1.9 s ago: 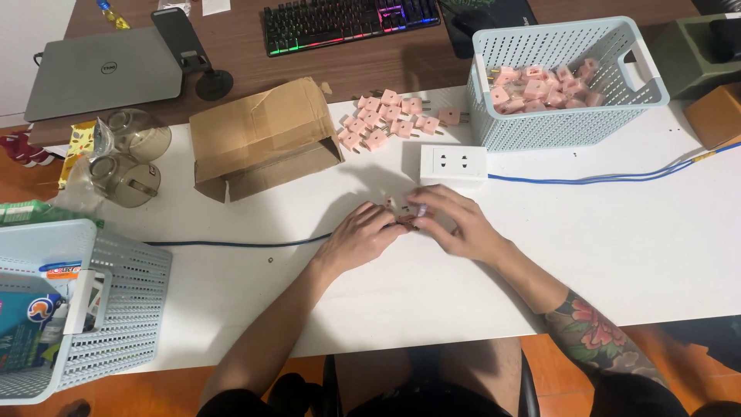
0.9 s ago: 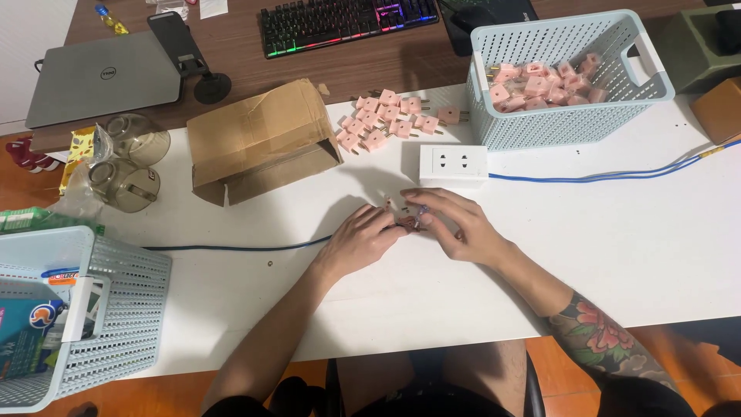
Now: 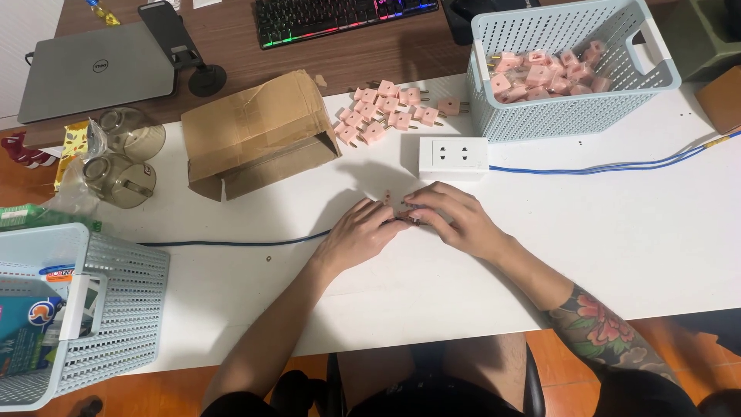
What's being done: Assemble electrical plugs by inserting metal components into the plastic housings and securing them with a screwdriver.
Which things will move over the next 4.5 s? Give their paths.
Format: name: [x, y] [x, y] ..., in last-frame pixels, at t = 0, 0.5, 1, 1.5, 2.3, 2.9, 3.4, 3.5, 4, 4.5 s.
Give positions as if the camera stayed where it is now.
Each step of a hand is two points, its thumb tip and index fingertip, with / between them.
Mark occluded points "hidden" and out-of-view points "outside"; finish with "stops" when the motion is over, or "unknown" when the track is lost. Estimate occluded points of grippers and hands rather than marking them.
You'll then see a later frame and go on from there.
pink plug cover half: [387, 197] [387, 197] [380, 199] [414, 197] [414, 197] hidden hidden hidden hidden hidden
clear-handled tester screwdriver: [415, 208] [440, 204] [436, 205] [432, 185] [429, 174] [419, 197] [419, 198] [418, 199] [418, 202] [409, 202]
left hand: [397, 223]/[405, 227] [405, 231]/[415, 215] [379, 209]/[383, 188] [396, 224]/[397, 206] [404, 233]/[404, 217] [407, 235]/[399, 224] stops
right hand: [414, 214]/[406, 198] [428, 208]/[425, 202] [428, 209]/[422, 201] [427, 189]/[414, 178] [420, 185]/[418, 159] [416, 202]/[407, 183] [417, 203]/[408, 184] [418, 205]/[408, 185] [416, 208]/[408, 187] [410, 208]/[400, 188]

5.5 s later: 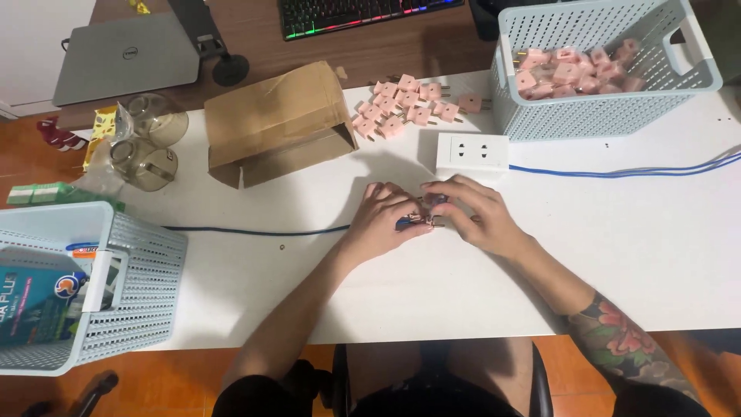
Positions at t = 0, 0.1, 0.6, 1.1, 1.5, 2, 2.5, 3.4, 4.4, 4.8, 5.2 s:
pink plug body with blue cable: [423, 220] [423, 220] [426, 221] [427, 219] [422, 214] [418, 207] [416, 207] [419, 200] [393, 178] [399, 181] [409, 191]
pink plug cover half: hidden hidden hidden hidden [446, 195] [439, 185] [415, 197] [421, 199] [395, 177] [400, 180] [409, 188]
clear-handled tester screwdriver: [435, 202] [431, 209] [434, 208] [445, 195] [481, 192] [464, 195] [444, 213] [453, 216] [453, 214] [448, 214] [442, 212]
left hand: [430, 231]/[419, 218] [429, 232]/[418, 219] [432, 234]/[419, 220] [436, 231]/[421, 217] [414, 230]/[415, 203] [412, 221]/[415, 200] [417, 208]/[414, 209] [401, 198]/[415, 181] [392, 186]/[389, 169] [395, 188]/[393, 171] [411, 199]/[411, 182]
right hand: [433, 207]/[425, 188] [431, 205]/[422, 196] [429, 207]/[428, 192] [437, 202]/[450, 172] [456, 186]/[454, 172] [441, 193]/[443, 184] [424, 215]/[413, 190] [425, 211]/[422, 191] [433, 208]/[430, 202] [431, 211]/[430, 203] [424, 210]/[425, 201]

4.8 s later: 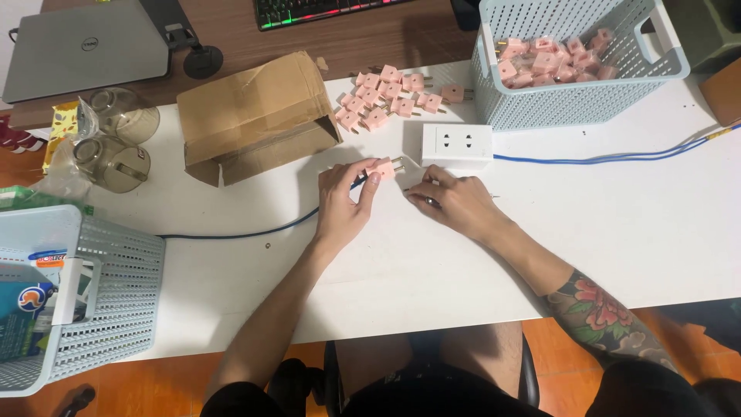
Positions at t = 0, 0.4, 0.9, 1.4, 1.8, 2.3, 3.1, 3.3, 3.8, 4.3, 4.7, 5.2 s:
pink plug body with blue cable: [383, 170] [394, 179] [402, 185] [403, 186] [397, 174] [378, 164] [396, 184] [397, 185] [396, 180] [396, 179] [401, 181] [366, 156]
pink plug cover half: [384, 169] [394, 177] [402, 182] [403, 185] [397, 174] [378, 164] [396, 182] [397, 183] [396, 177] [396, 177] [401, 179] [366, 156]
clear-handled tester screwdriver: [433, 202] [427, 199] [434, 187] [442, 188] [452, 178] [424, 198] [427, 205] [425, 204] [425, 202] [424, 201] [432, 186] [451, 173]
left hand: [380, 178]/[376, 160] [396, 188]/[395, 171] [399, 193]/[401, 177] [407, 200]/[405, 172] [386, 181]/[394, 175] [368, 164]/[372, 164] [394, 195]/[392, 177] [398, 195]/[403, 184] [396, 191]/[400, 180] [399, 189]/[400, 178] [400, 190]/[399, 178] [366, 165]/[363, 154]
right hand: [416, 200]/[415, 192] [409, 198]/[410, 190] [408, 192]/[412, 179] [410, 185]/[410, 165] [427, 166]/[423, 156] [413, 194]/[411, 188] [406, 195]/[404, 190] [406, 194]/[404, 189] [408, 192]/[406, 186] [408, 190]/[406, 184] [409, 189]/[417, 177] [438, 175]/[437, 155]

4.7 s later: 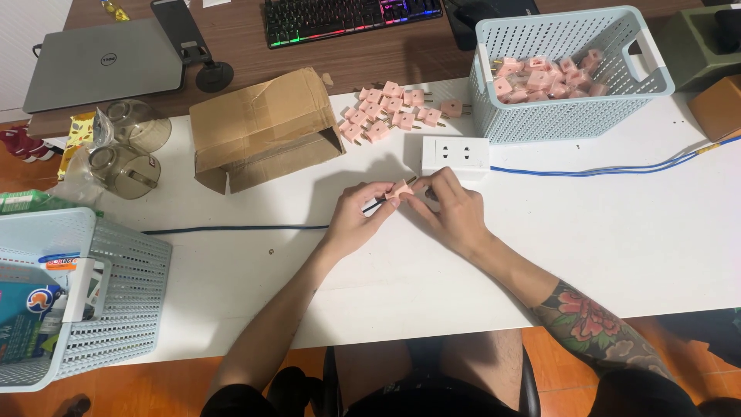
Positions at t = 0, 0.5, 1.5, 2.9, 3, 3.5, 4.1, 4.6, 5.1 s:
pink plug body with blue cable: [401, 191] [367, 167] [366, 168] [376, 172] [378, 171] [371, 169] [374, 170] [381, 178] [397, 193]
pink plug cover half: [401, 190] [367, 167] [366, 168] [375, 171] [377, 170] [370, 169] [374, 170] [380, 178] [397, 193]
clear-handled tester screwdriver: [431, 197] [449, 184] [400, 188] [414, 188] [417, 187] [414, 191] [412, 200] [410, 190] [421, 196]
left hand: [400, 200]/[399, 189] [367, 176]/[364, 165] [366, 177]/[363, 166] [373, 186]/[367, 176] [374, 187]/[368, 178] [370, 182]/[363, 173] [367, 179]/[368, 169] [378, 191]/[374, 188] [387, 203]/[390, 205]
right hand: [408, 199]/[417, 188] [437, 186]/[435, 166] [417, 205]/[408, 196] [415, 197]/[424, 188] [417, 195]/[424, 187] [412, 197]/[415, 190] [413, 209]/[416, 198] [414, 194]/[411, 187] [416, 206]/[419, 187]

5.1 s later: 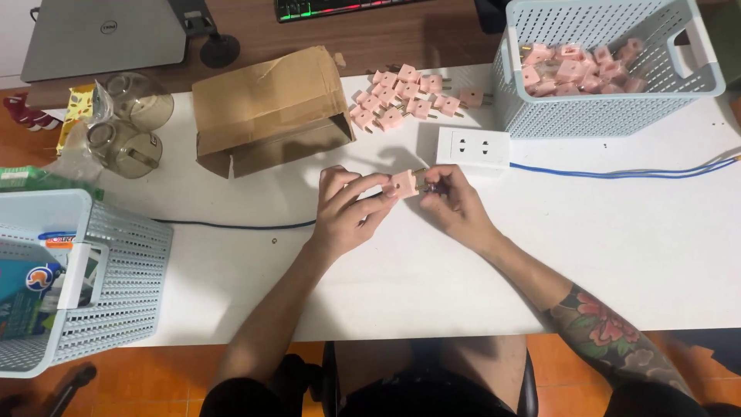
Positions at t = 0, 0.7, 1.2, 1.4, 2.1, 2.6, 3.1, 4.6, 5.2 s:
pink plug body with blue cable: [403, 184] [406, 193] [404, 190] [404, 184] [390, 177] [382, 171] [383, 171] [387, 172] [386, 183]
pink plug cover half: [403, 184] [406, 193] [404, 190] [404, 184] [389, 177] [381, 171] [381, 171] [387, 172] [386, 183]
clear-handled tester screwdriver: [427, 188] [429, 193] [426, 191] [429, 189] [420, 189] [408, 190] [410, 191] [415, 179] [415, 179]
white socket box: [472, 148] [472, 148] [472, 148] [472, 148] [472, 148] [472, 148] [472, 148] [466, 150] [415, 214]
left hand: [392, 193]/[395, 196] [393, 199]/[396, 204] [390, 197]/[394, 203] [389, 192]/[394, 197] [376, 186]/[381, 189] [370, 181]/[373, 183] [370, 180]/[373, 186] [370, 182]/[378, 177] [371, 185]/[392, 182]
right hand: [422, 197]/[426, 178] [428, 194]/[420, 188] [430, 190]/[421, 184] [414, 204]/[423, 181] [420, 192]/[413, 184] [417, 199]/[410, 198] [417, 192]/[406, 200] [453, 172]/[467, 132] [404, 239]/[411, 190]

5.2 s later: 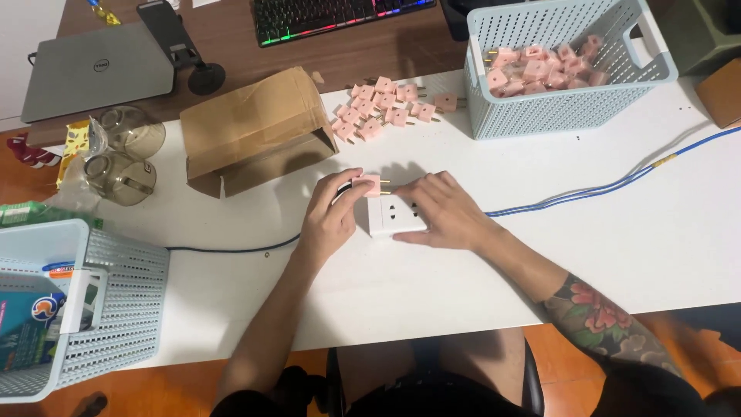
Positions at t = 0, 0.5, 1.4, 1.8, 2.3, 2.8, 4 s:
pink plug body with blue cable: [368, 185] [379, 193] [393, 190] [391, 206] stops
pink plug cover half: [368, 185] [379, 193] [393, 190] [391, 206] stops
white socket box: [402, 214] [399, 204] [409, 200] [407, 208] stops
left hand: [353, 188]/[373, 183] [374, 192]/[386, 198] [395, 205]/[380, 188] outside/[439, 404] outside outside outside/[407, 416]
right hand: [393, 239]/[395, 191] [393, 227]/[395, 179] [394, 222]/[400, 191] [400, 226]/[392, 190] [403, 232]/[391, 188] stops

